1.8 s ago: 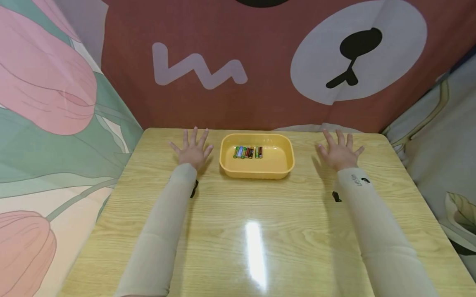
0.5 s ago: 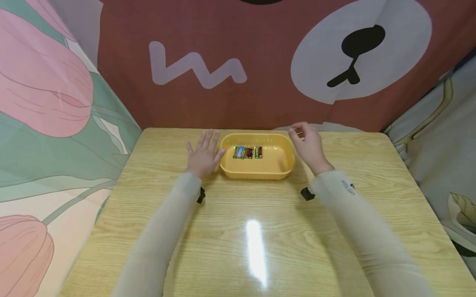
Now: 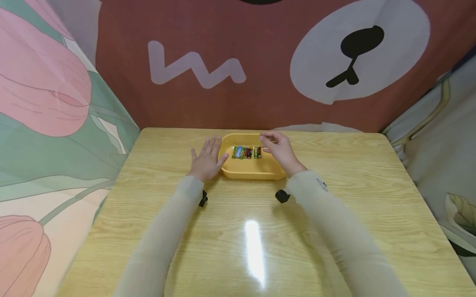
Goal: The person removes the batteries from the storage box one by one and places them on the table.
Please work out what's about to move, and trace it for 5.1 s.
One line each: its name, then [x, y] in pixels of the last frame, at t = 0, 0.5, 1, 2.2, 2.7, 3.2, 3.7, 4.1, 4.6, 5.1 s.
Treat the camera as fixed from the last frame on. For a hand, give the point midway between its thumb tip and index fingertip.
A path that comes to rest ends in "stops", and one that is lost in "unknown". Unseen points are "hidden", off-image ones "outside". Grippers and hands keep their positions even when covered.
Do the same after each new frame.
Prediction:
green battery: [234, 153] [234, 153] [234, 153] [234, 153] [233, 151] [233, 150] [233, 151] [233, 148] [235, 146] [239, 143]
right hand: [263, 135] [245, 141] [240, 143] [236, 150] [235, 151] [234, 152] [234, 153] [234, 151] [236, 148] [239, 146]

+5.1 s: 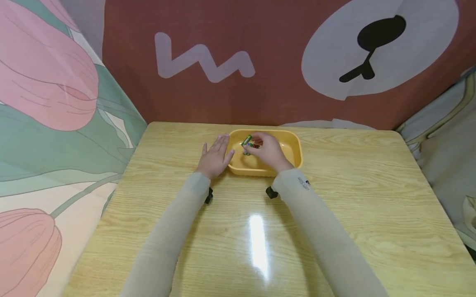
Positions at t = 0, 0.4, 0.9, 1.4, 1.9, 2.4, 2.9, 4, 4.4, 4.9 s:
green battery: [247, 140] [252, 144] [253, 152] [247, 168] [239, 182] [234, 188] [231, 191] stops
right hand: [247, 142] [254, 144] [256, 153] [250, 169] [242, 184] [235, 190] [232, 193] stops

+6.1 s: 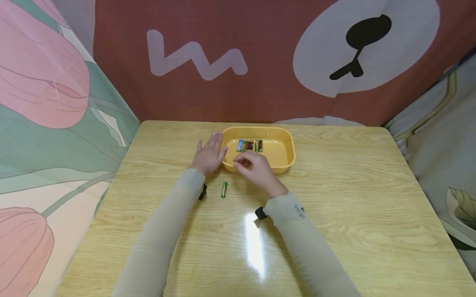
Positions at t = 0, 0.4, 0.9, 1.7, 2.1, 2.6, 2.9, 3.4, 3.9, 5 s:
right hand: [236, 163] [243, 150] [241, 142] stops

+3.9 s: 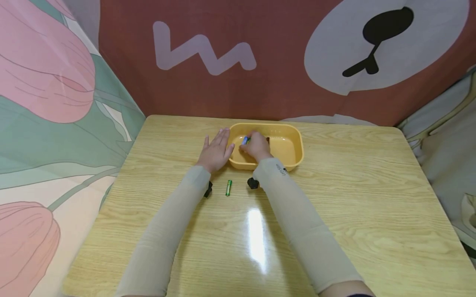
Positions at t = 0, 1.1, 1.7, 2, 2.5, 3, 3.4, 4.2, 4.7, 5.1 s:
blue battery: [245, 141] [247, 140] [250, 142] [251, 145] [252, 151] [253, 159] [249, 171] [241, 184] [239, 187] [238, 187]
right hand: [246, 142] [247, 141] [251, 143] [252, 145] [253, 151] [254, 160] [250, 172] [242, 186] [239, 188] [238, 188]

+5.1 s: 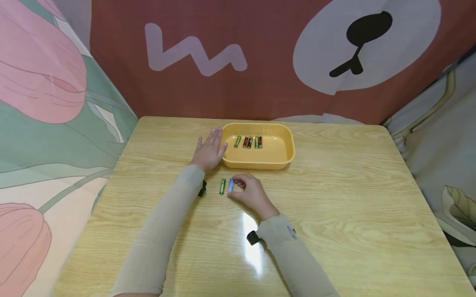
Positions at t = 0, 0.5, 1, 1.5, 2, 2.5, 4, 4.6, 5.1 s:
right hand: [232, 187] [231, 187] [231, 187] [231, 186] [233, 184] [238, 174] [241, 134] [237, 134] [237, 139]

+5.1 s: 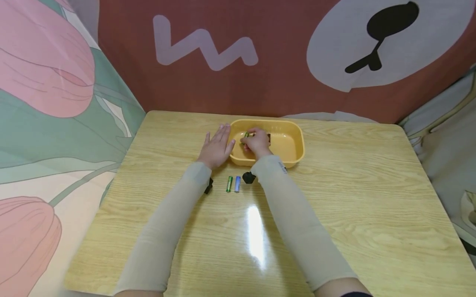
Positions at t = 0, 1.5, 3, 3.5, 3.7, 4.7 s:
green battery: [245, 137] [246, 137] [249, 130] [248, 134] [251, 136] [249, 158]
right hand: [245, 136] [247, 141] [249, 130] [250, 134] [252, 136] [251, 159]

